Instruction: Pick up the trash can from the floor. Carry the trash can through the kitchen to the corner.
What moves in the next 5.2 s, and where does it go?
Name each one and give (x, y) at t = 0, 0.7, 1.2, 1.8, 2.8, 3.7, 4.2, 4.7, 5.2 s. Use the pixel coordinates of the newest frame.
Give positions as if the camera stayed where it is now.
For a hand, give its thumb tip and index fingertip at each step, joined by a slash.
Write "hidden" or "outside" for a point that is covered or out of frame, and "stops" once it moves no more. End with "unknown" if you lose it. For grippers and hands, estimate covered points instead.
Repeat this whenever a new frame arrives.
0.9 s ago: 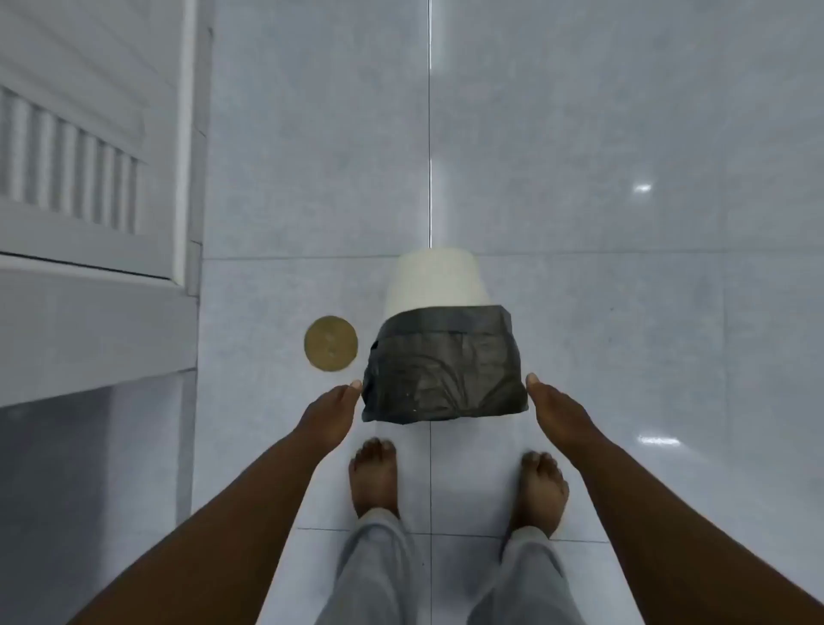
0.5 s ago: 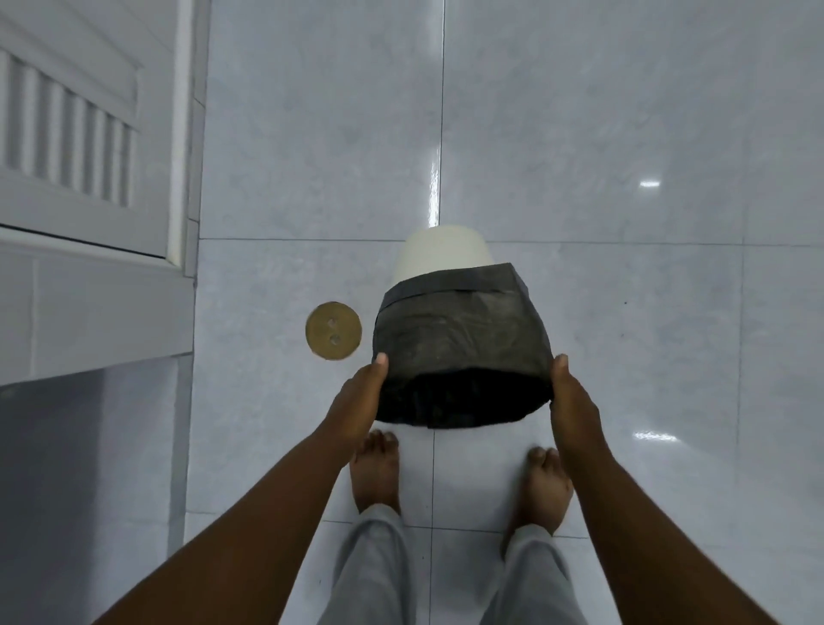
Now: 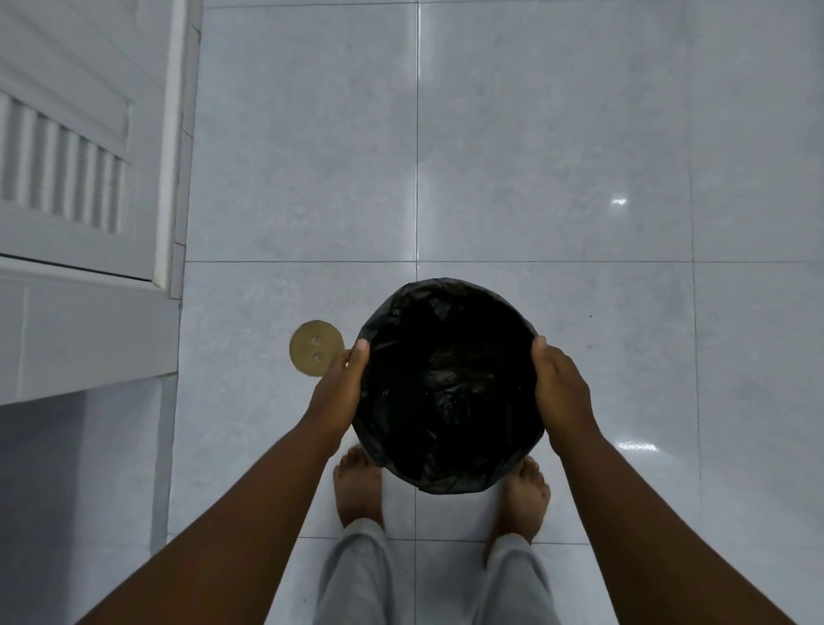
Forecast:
white trash can with black liner: (448, 384) (466, 402) hidden hidden hidden hidden hidden hidden hidden
left hand: (364, 335)/(380, 350) (352, 371)/(386, 371) unknown
right hand: (543, 337)/(524, 351) (587, 369)/(544, 368) unknown

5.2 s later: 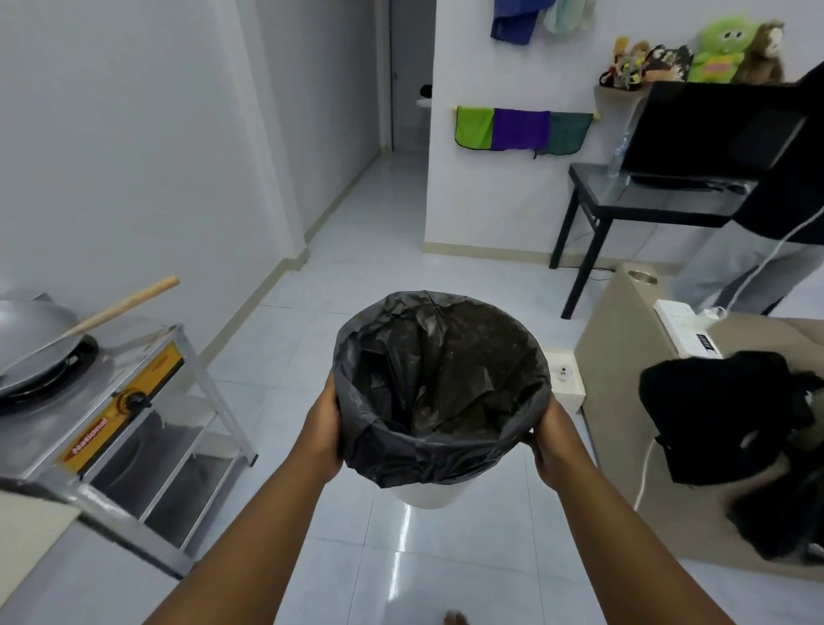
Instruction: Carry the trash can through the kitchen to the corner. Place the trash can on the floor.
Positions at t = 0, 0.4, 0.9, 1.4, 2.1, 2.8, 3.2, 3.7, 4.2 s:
white trash can with black liner: (440, 396) (422, 252) (372, 180) (329, 157) (247, 180) (245, 281) (256, 318) stops
left hand: (344, 367)/(370, 372) (348, 261)/(367, 267) (325, 192)/(338, 203) (282, 177)/(297, 182) (213, 213)/(211, 222) (229, 317)/(236, 329) (243, 353)/(249, 357) (252, 360)/(277, 371) (257, 361)/(272, 361)
right hand: (535, 383)/(517, 378) (482, 254)/(468, 252) (417, 189)/(408, 189) (359, 170)/(354, 178) (271, 184)/(263, 202) (266, 284)/(264, 293) (273, 317)/(275, 329) (282, 319)/(286, 331) (281, 320)/(284, 338)

